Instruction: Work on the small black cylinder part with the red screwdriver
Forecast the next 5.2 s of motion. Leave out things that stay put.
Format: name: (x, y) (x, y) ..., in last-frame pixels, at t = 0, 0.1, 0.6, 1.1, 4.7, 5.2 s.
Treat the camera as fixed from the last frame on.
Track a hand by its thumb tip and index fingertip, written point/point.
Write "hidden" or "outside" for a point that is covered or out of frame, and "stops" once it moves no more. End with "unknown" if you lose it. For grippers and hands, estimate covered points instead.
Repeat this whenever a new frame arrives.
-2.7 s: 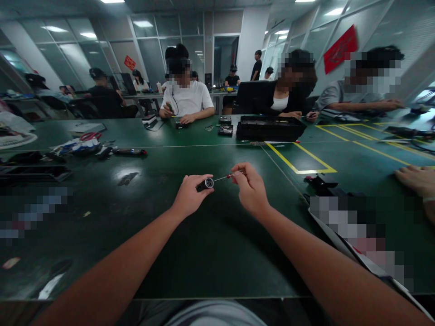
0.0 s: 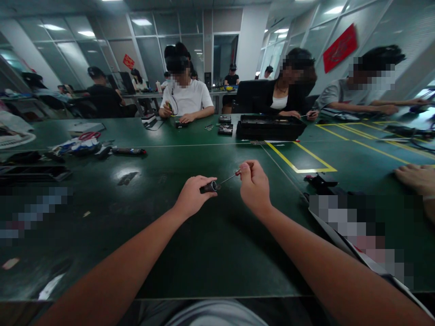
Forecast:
small black cylinder with silver rim: (209, 187) (208, 186) (208, 183) (214, 204) hidden hidden
left hand: (214, 193)/(217, 179) (215, 192)/(216, 178) (212, 188)/(213, 172) (222, 213)/(221, 202) unknown

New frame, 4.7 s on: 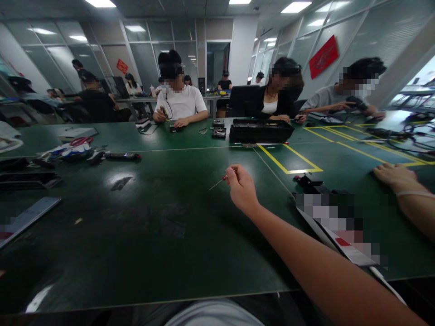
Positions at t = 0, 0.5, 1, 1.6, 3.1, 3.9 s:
right hand: (228, 169)/(225, 174) (228, 169)/(225, 174) (229, 168)/(226, 173) (227, 168)/(226, 173) (222, 176)/(218, 173) (225, 176)/(217, 175)

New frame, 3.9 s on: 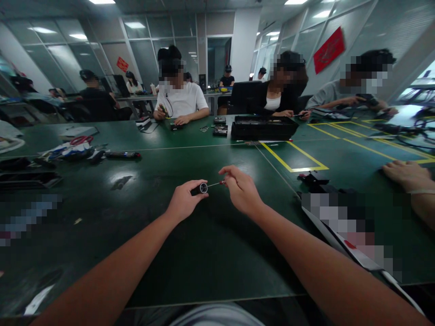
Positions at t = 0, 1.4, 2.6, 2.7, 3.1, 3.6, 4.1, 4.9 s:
red screwdriver: (222, 183) (228, 176) (221, 179) (221, 181) (221, 179) (221, 181) (221, 182) (229, 178)
right hand: (227, 174)/(218, 174) (235, 164)/(232, 170) (222, 171)/(225, 180) (220, 171)/(228, 184) (223, 174)/(220, 176) (227, 173)/(218, 172) (225, 174)/(218, 169) (236, 164)/(233, 173)

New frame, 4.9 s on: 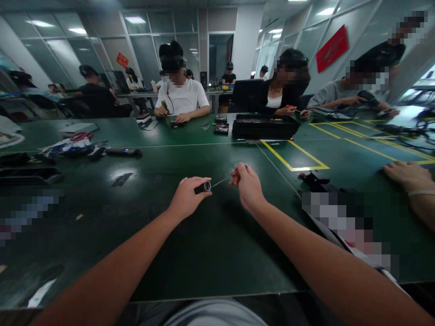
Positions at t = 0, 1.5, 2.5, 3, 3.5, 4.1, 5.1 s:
right hand: (237, 162)/(234, 171) (222, 169)/(224, 179) (229, 170)/(223, 166) (229, 167)/(227, 169) stops

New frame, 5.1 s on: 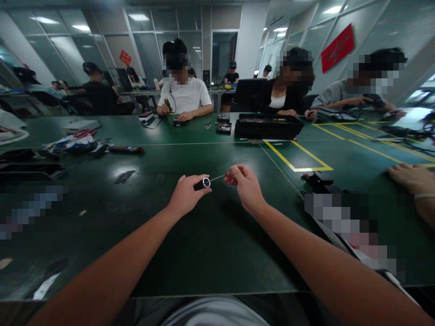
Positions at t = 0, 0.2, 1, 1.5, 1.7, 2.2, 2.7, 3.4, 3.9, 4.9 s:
right hand: (231, 165)/(229, 170) (229, 165)/(229, 173) (222, 172)/(221, 176) (228, 168)/(223, 176) (229, 170)/(222, 170) (225, 171)/(221, 170) (228, 169)/(222, 173) (227, 173)/(222, 168) (227, 173)/(227, 172) (234, 165)/(232, 171)

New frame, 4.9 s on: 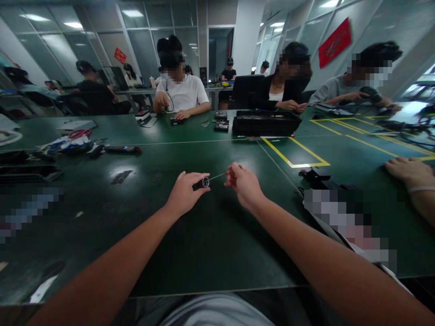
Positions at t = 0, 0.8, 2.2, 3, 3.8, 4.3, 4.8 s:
right hand: (231, 162)/(229, 169) (226, 162)/(225, 171) (226, 162)/(225, 171) (225, 166)/(219, 170) (234, 161)/(231, 168) (230, 162)/(227, 166) (223, 164)/(227, 174)

